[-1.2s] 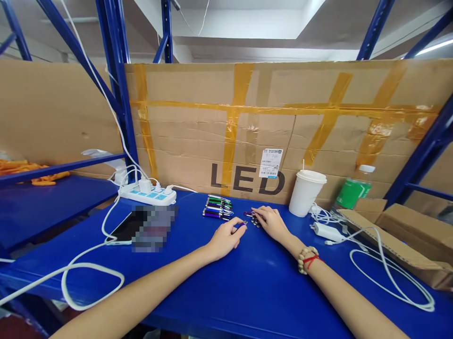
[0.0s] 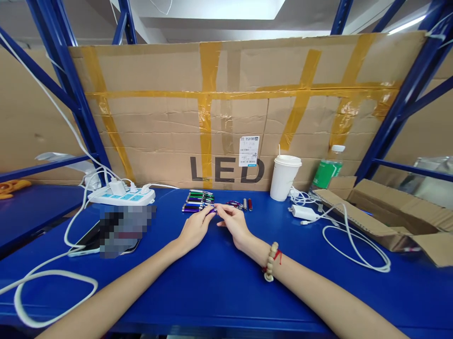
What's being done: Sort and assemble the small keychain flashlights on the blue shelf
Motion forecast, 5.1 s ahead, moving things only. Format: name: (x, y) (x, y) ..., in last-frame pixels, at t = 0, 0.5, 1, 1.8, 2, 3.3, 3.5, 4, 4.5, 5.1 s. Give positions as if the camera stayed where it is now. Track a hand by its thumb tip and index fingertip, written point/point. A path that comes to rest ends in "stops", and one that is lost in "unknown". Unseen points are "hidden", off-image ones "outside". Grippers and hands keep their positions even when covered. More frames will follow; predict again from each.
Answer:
purple metal flashlight barrel: (212, 211) (223, 197) (222, 200) (241, 204) (240, 206) hidden hidden hidden hidden hidden
purple pen-shaped flashlight: hidden hidden hidden hidden hidden (204, 197) (224, 201) (228, 199) (227, 202) (226, 207)
left hand: (213, 212)/(218, 208) (228, 196)/(229, 200) (227, 197)/(228, 199) (231, 208)/(234, 207) (231, 209)/(233, 210) (208, 208)/(207, 200) (221, 205)/(222, 202) (222, 197)/(226, 198) (225, 198)/(225, 203) (224, 200)/(225, 207)
right hand: (215, 206)/(212, 205) (234, 201)/(232, 203) (233, 207)/(230, 206) (244, 205)/(239, 203) (244, 206)/(237, 206) (232, 210)/(224, 203) (226, 210)/(223, 206) (233, 198)/(228, 199) (227, 204)/(222, 201) (225, 208)/(220, 208)

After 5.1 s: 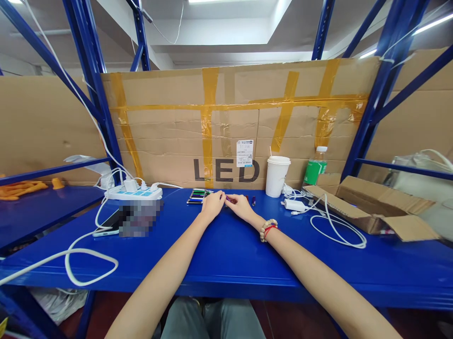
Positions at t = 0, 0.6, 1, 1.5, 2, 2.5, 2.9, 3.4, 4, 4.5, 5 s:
purple pen-shaped flashlight: (226, 199) (226, 198) (225, 194) (225, 197) (227, 201) (227, 201) (227, 200) (227, 195) (227, 196) (228, 197) (211, 189)
left hand: (224, 193)/(224, 200) (225, 193)/(225, 202) (224, 189)/(225, 199) (223, 191)/(221, 198) (226, 195)/(222, 201) (227, 196)/(225, 203) (228, 195)/(227, 203) (225, 191)/(227, 199) (226, 193)/(230, 202) (227, 194)/(226, 209) (213, 185)/(216, 193)
right hand: (225, 199)/(221, 200) (226, 202)/(227, 207) (226, 197)/(224, 203) (226, 199)/(222, 197) (226, 203)/(228, 208) (227, 205)/(229, 210) (228, 201)/(230, 209) (229, 195)/(224, 197) (229, 194)/(223, 193) (231, 193)/(225, 194) (238, 194)/(234, 193)

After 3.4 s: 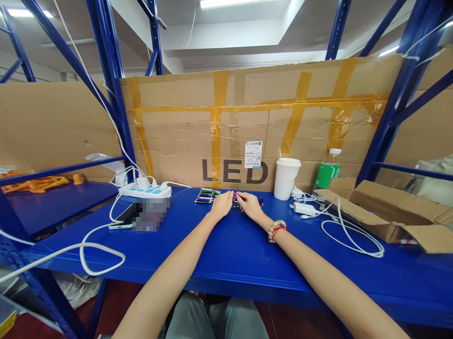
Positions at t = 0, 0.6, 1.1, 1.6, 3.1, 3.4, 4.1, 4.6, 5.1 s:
purple pen-shaped flashlight: (234, 195) (235, 197) (235, 197) (219, 189) (238, 194) (228, 197) (232, 193) (245, 197) (243, 199)
left hand: (232, 192)/(234, 199) (234, 194)/(237, 203) (235, 194)/(234, 209) (221, 185)/(223, 193) (236, 193)/(240, 197) (231, 194)/(232, 195) (235, 190)/(235, 191) (234, 197)/(236, 201) (236, 200)/(239, 202)
right hand: (236, 196)/(232, 198) (236, 195)/(231, 193) (239, 194)/(232, 194) (245, 195)/(241, 194) (240, 189)/(237, 192) (238, 199)/(237, 200) (233, 200)/(228, 195) (247, 198)/(241, 194) (251, 197)/(242, 199)

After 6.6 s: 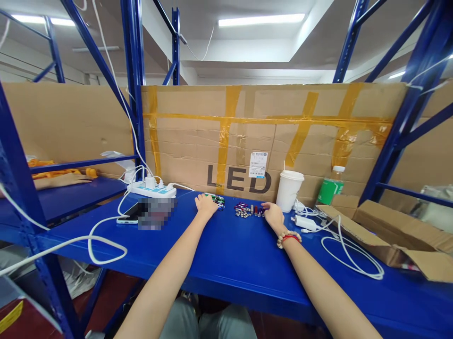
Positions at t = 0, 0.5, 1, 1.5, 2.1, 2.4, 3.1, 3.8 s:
dark purple pen-shaped flashlight: hidden hidden (216, 202) (228, 199) (228, 202) (223, 201) (226, 202) (231, 203)
left hand: (214, 202)/(211, 201) (220, 209)/(215, 207) (220, 205)/(217, 206) (232, 198)/(228, 205) (232, 195)/(225, 210) (225, 191)/(222, 205) (226, 193)/(222, 202) (232, 196)/(224, 207)
right hand: (269, 212)/(261, 205) (265, 205)/(260, 202) (246, 202)/(241, 202) (233, 205)/(230, 197) (230, 205)/(227, 208) (237, 198)/(234, 203) (234, 202)/(234, 202) (229, 206)/(232, 208)

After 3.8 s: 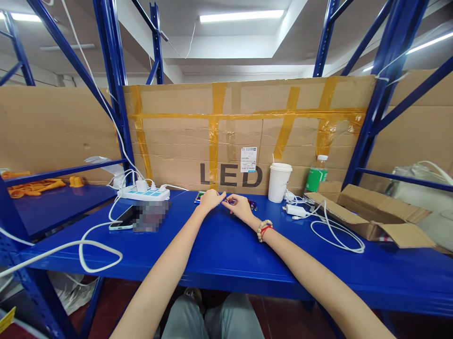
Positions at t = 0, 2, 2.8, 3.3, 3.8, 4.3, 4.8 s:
dark purple pen-shaped flashlight: (225, 199) (212, 188) (212, 189) (219, 192) (227, 204) stops
left hand: (225, 192)/(219, 204) (214, 186)/(214, 196) (215, 187)/(215, 197) (219, 183)/(219, 196) (226, 196)/(225, 208) (228, 200)/(226, 210) (229, 198)/(226, 206)

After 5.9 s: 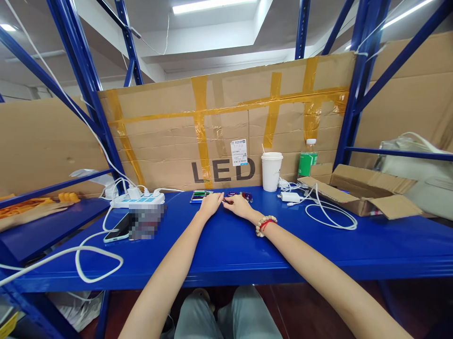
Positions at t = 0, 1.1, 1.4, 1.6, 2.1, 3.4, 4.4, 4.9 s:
dark purple pen-shaped flashlight: (224, 199) (223, 191) (222, 191) (224, 190) (227, 190) (225, 196) (229, 193) (223, 195)
left hand: (223, 193)/(223, 203) (222, 186)/(223, 199) (222, 186)/(222, 200) (223, 185)/(223, 199) (228, 188)/(228, 204) (227, 197)/(226, 197) (231, 192)/(234, 197) (227, 192)/(226, 194)
right hand: (224, 203)/(226, 209) (226, 193)/(226, 202) (227, 190)/(225, 195) (227, 189)/(223, 194) (230, 189)/(226, 189) (234, 194)/(229, 190) (230, 188)/(229, 191) (236, 194)/(235, 196)

